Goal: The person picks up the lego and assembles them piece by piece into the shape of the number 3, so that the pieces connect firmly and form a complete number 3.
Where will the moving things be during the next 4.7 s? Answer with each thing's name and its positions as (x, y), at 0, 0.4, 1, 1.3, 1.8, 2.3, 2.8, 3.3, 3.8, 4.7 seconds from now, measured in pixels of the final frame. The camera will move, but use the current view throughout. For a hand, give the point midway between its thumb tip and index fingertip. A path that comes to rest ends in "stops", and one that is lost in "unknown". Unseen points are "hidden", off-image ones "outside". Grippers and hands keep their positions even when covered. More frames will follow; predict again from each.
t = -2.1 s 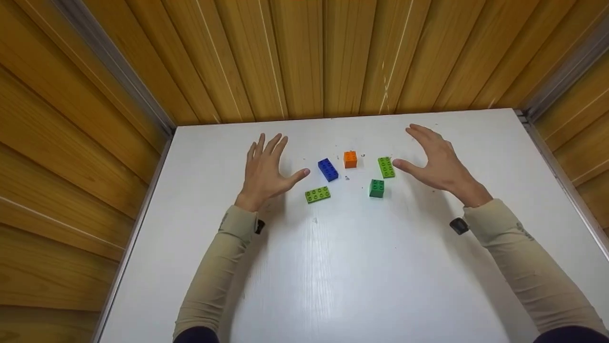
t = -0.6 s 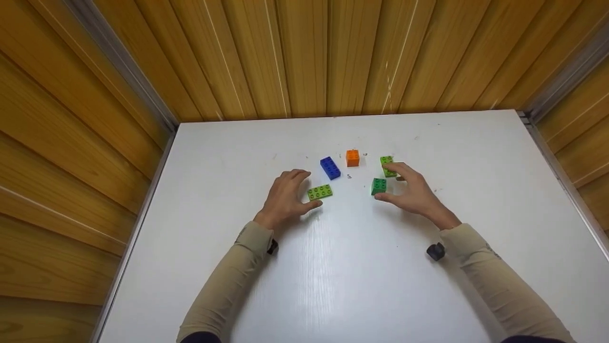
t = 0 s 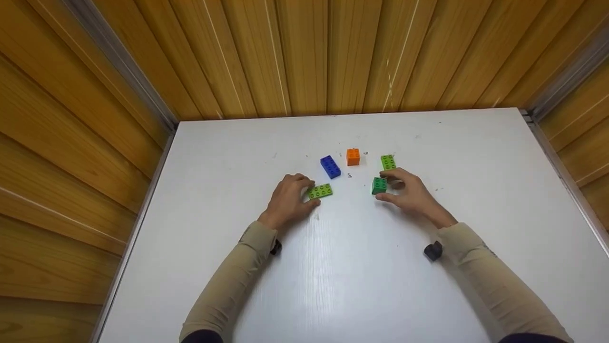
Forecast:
lime green flat lego plate: (321, 191) (321, 191) (324, 192) (328, 193) (335, 194) stops
dark green square lego brick: (380, 185) (380, 185) (379, 185) (377, 185) (374, 185) (369, 185) (363, 186) (356, 187) (350, 188) (347, 189)
left hand: (322, 196) (322, 196) (326, 196) (330, 196) (336, 197) (341, 198) stops
right hand: (383, 189) (383, 187) (384, 187) (382, 186) (377, 187) (372, 188) (366, 189) (359, 188) (353, 190) (350, 192)

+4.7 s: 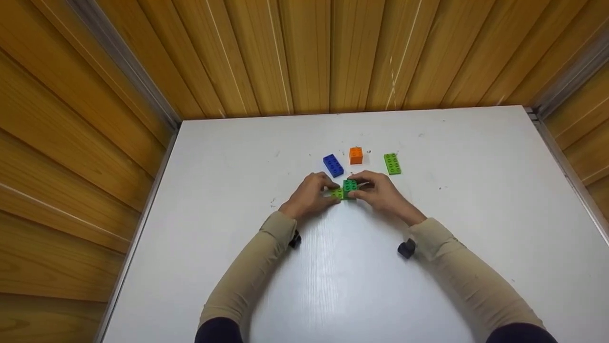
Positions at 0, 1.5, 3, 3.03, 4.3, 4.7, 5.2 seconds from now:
left hand: (345, 197) (346, 197) (338, 173) stops

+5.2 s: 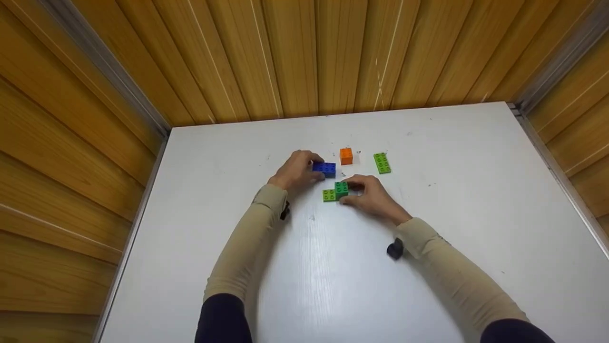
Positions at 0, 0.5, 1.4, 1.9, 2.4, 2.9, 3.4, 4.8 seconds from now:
blue rectangular lego brick: (324, 170) (323, 167) (324, 175) (330, 179) (333, 182) stops
left hand: (329, 171) (329, 172) (331, 179) (338, 183) (342, 187) stops

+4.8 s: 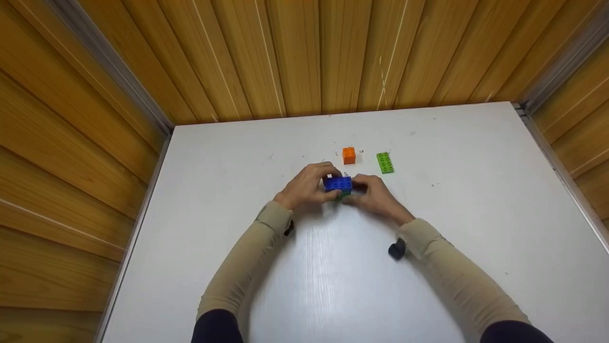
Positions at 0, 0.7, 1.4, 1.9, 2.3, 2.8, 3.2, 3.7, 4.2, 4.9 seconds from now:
right hand: (346, 198) (346, 197) (346, 197) (346, 197) (348, 199) (347, 198) (347, 199) (349, 193) (358, 180) (357, 164)

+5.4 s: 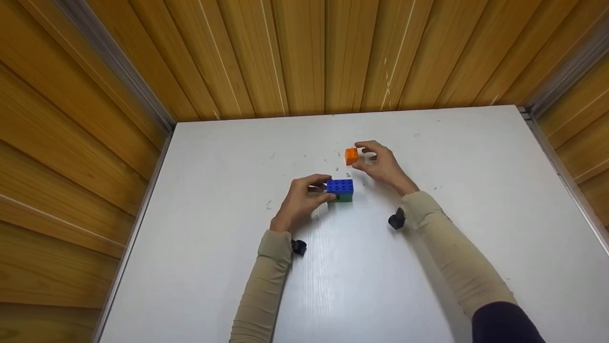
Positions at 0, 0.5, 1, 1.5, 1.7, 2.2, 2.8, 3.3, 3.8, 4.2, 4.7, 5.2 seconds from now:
orange square lego brick: (351, 156) (351, 156) (352, 156) (351, 155) (350, 156) (349, 154) (353, 149) (353, 149) (353, 153) (352, 158) (350, 164) (350, 169)
right hand: (358, 157) (356, 154) (357, 157) (356, 158) (355, 158) (355, 155) (357, 152) (357, 152) (356, 158) (355, 163) (354, 169) (353, 174)

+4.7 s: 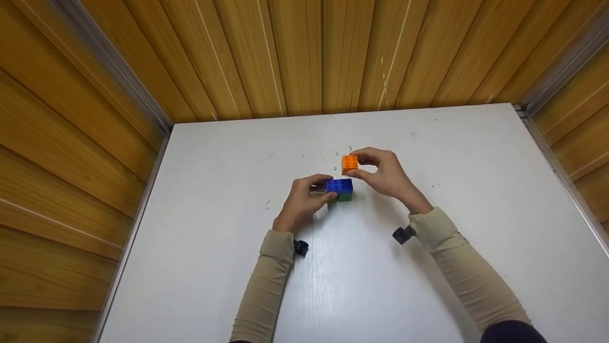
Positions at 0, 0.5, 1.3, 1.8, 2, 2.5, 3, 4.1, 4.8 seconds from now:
orange square lego brick: (349, 164) (348, 169) (347, 175) stops
right hand: (352, 169) (351, 174) (350, 180) (350, 181) stops

